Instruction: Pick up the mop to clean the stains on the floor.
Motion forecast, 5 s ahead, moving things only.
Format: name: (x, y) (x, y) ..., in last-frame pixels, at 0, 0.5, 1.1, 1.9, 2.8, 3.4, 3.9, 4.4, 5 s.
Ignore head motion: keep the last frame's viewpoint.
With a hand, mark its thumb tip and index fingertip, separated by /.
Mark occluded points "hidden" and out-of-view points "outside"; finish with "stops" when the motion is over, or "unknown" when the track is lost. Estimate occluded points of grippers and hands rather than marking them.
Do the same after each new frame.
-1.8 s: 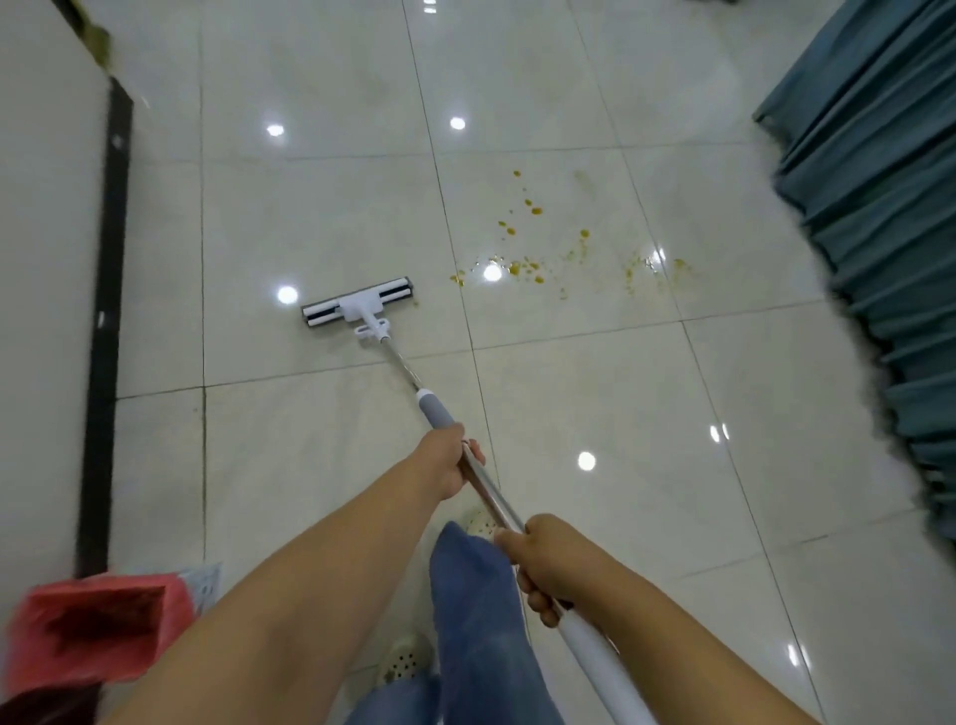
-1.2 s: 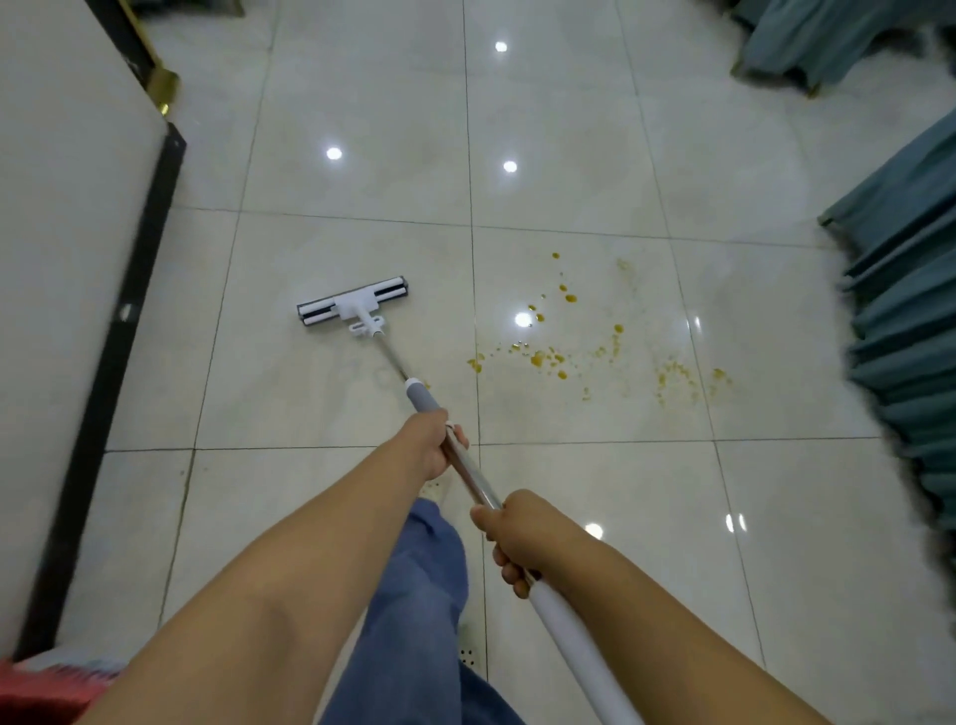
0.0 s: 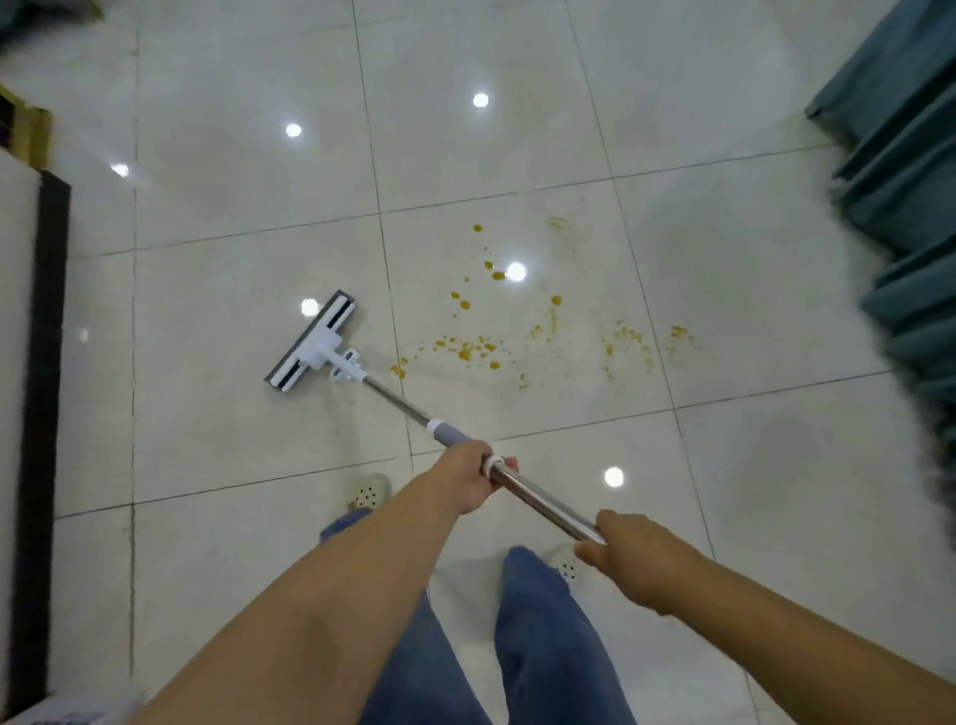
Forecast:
white sponge mop with steel handle: (450, 435) (736, 543) (507, 294) (620, 425) (756, 589) (591, 226) (675, 338) outside (931, 522)
left hand: (492, 455)/(488, 454) (803, 582)/(780, 571) (538, 329)/(532, 329) (647, 464)/(643, 469) (784, 643)/(769, 631) (595, 267)/(586, 268) (678, 379)/(674, 376) outside (925, 558)/(928, 559)
right hand: (571, 541)/(589, 544) outside (594, 393)/(608, 411) (747, 584)/(769, 604) outside (628, 311)/(638, 339) (751, 462)/(765, 485) outside outside

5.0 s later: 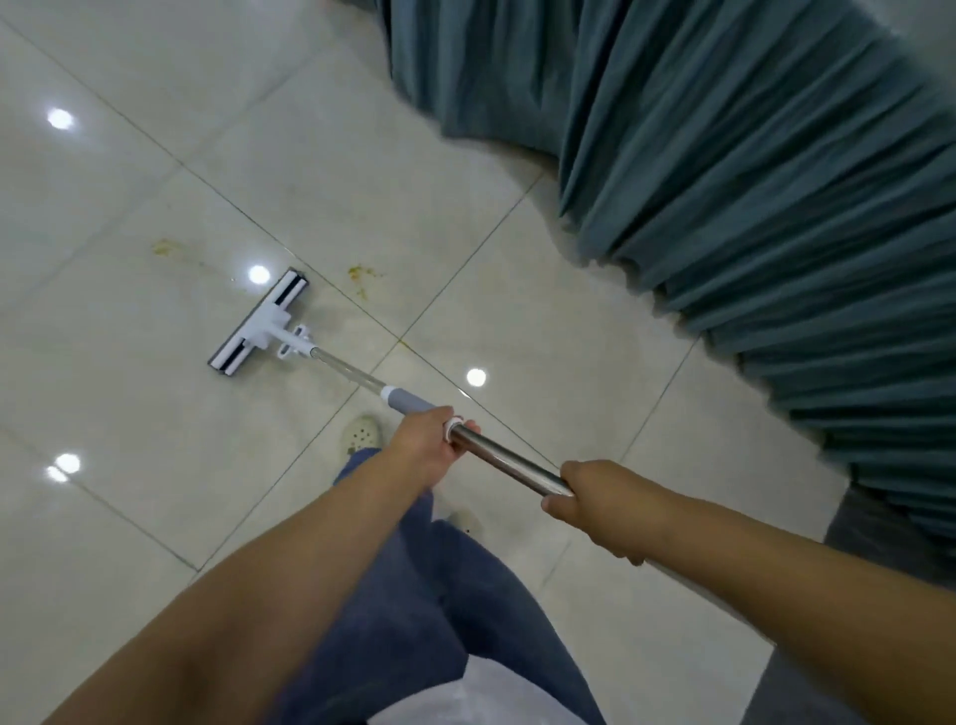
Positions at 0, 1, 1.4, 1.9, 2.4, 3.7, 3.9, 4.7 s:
white sponge mop with steel handle: (409, 404) (329, 254) (638, 335) (653, 282) (416, 107) (774, 149) (766, 144) (405, 8)
left hand: (457, 413)/(454, 415) (370, 275)/(364, 282) (664, 353)/(653, 361) (665, 307)/(666, 304) (440, 140)/(440, 138) (799, 168)/(799, 167) (793, 164)/(782, 166) (426, 43)/(425, 51)
right hand: (541, 498)/(564, 503) (433, 307)/(448, 316) (799, 387)/(815, 398) (796, 337)/(805, 345) (518, 151)/(536, 160) (946, 161)/outside (941, 158)/outside (502, 28)/(516, 54)

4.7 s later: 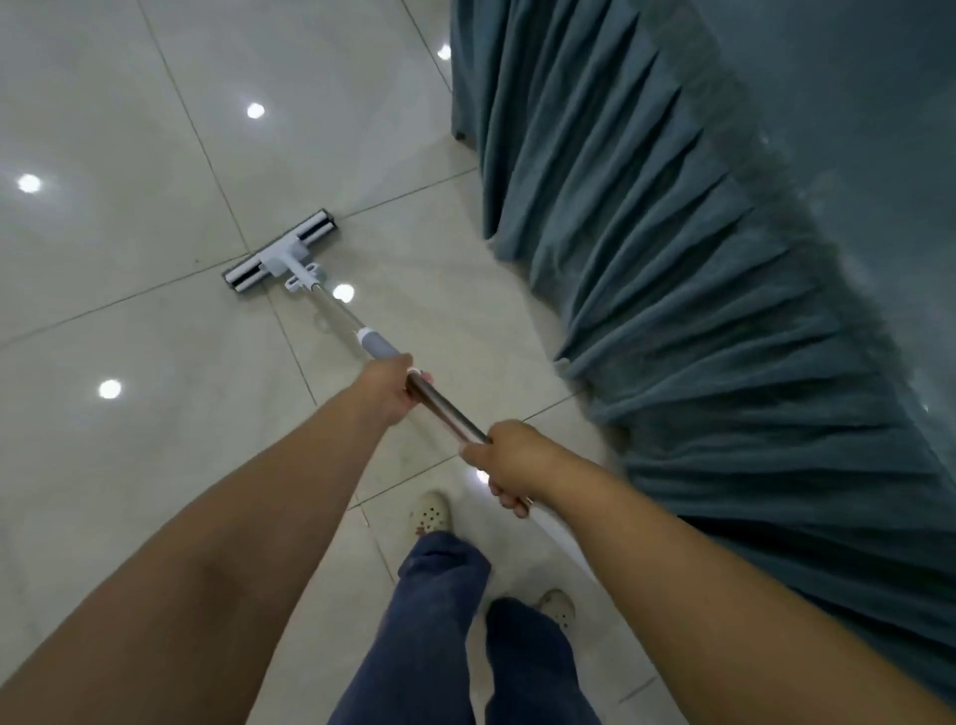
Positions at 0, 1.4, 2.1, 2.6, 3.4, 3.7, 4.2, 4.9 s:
white sponge mop with steel handle: (381, 348) (795, 625) (214, 593) (46, 667) (531, 394) (423, 421) outside outside
left hand: (416, 361)/(413, 365) (837, 611)/(840, 621) (290, 529)/(281, 548) (133, 596)/(129, 612) (571, 350)/(566, 357) (467, 373)/(461, 380) (27, 591)/(12, 611) outside
right hand: (460, 448)/(477, 467) outside (373, 576)/(405, 562) (189, 653)/(223, 633) (740, 319)/(771, 287) (591, 333)/(605, 316) (55, 597)/(57, 585) outside

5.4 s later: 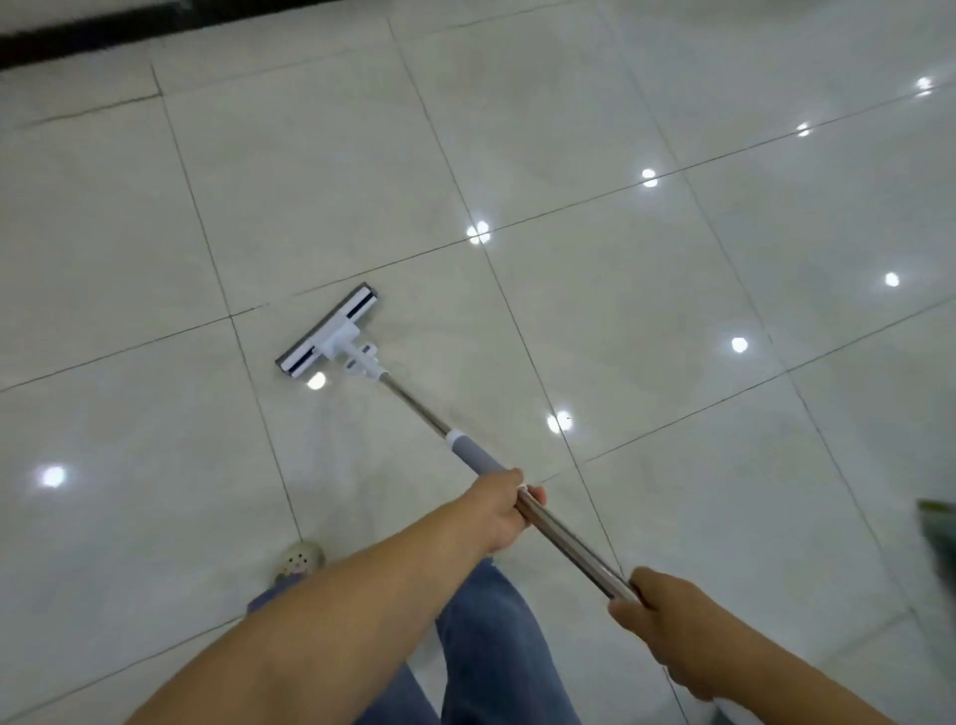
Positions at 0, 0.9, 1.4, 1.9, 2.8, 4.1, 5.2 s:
white sponge mop with steel handle: (476, 456) (452, 134) (500, 136) (719, 337) (612, 176) outside outside
left hand: (527, 478)/(522, 481) (478, 163)/(475, 168) (520, 170)/(520, 171) (757, 366)/(742, 371) (638, 200)/(624, 212) outside outside
right hand: (607, 592)/(625, 613) (509, 193)/(522, 203) (566, 185)/(578, 201) (884, 436)/(905, 448) (725, 219)/(736, 233) outside outside

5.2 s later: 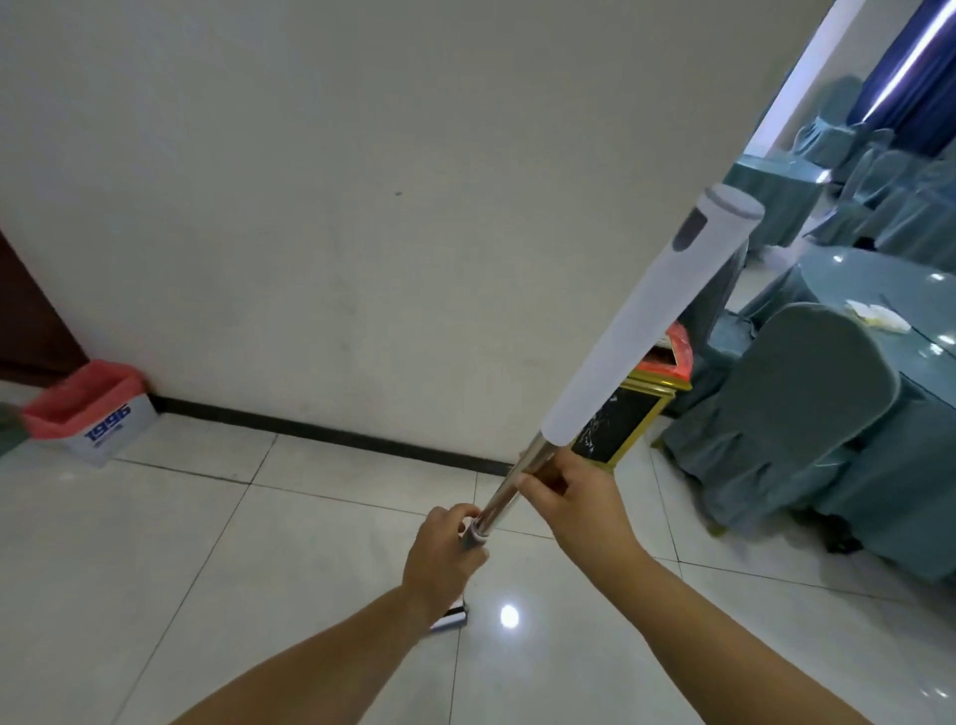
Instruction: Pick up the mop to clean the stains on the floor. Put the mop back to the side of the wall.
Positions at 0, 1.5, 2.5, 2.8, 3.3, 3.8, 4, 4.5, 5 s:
white sponge mop with steel handle: (475, 531) (351, 275) (339, 276) stops
green broom and dustpan set: (9, 428) (9, 428) (9, 428) (9, 428) (9, 428) (9, 428) (9, 428) outside outside
left hand: (491, 543)/(486, 521) (352, 280)/(349, 275) (269, 276)/(268, 273) (125, 299)/(120, 297) outside outside outside outside outside
right hand: (515, 474)/(517, 470) (345, 200)/(358, 213) (352, 247)/(352, 253) (259, 250)/(264, 259) outside outside outside outside outside

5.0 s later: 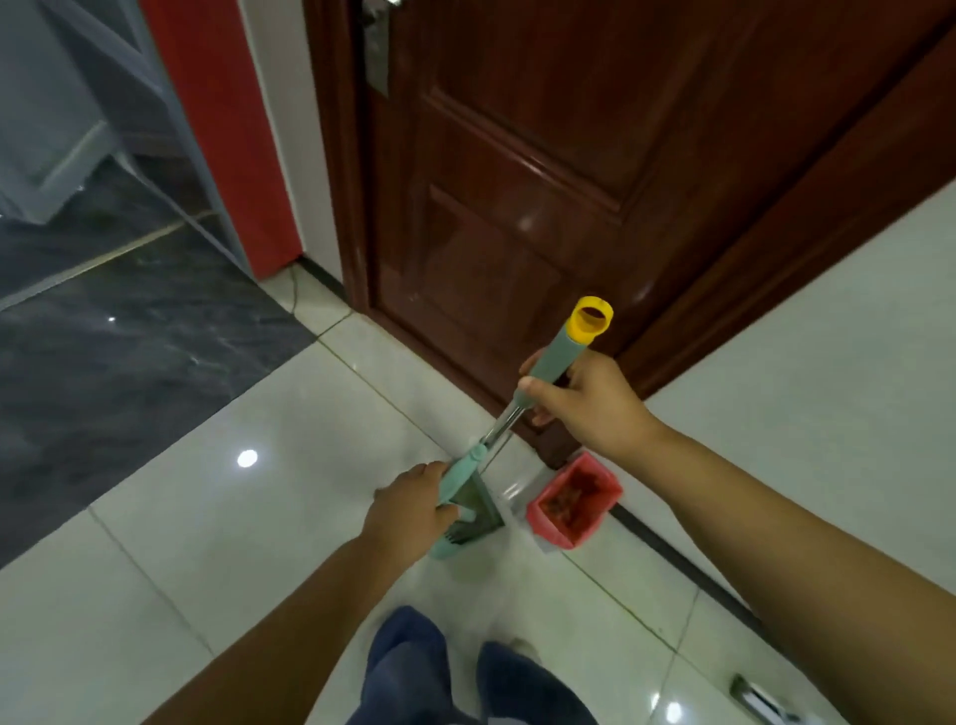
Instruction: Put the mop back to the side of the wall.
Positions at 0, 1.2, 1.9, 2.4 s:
green broom and dustpan set: (485, 445) (751, 638) (782, 595) (755, 564)
left hand: (461, 502)/(449, 477) outside (908, 606)/(893, 583) (916, 590)/(908, 574)
right hand: (521, 380)/(524, 380) outside outside outside

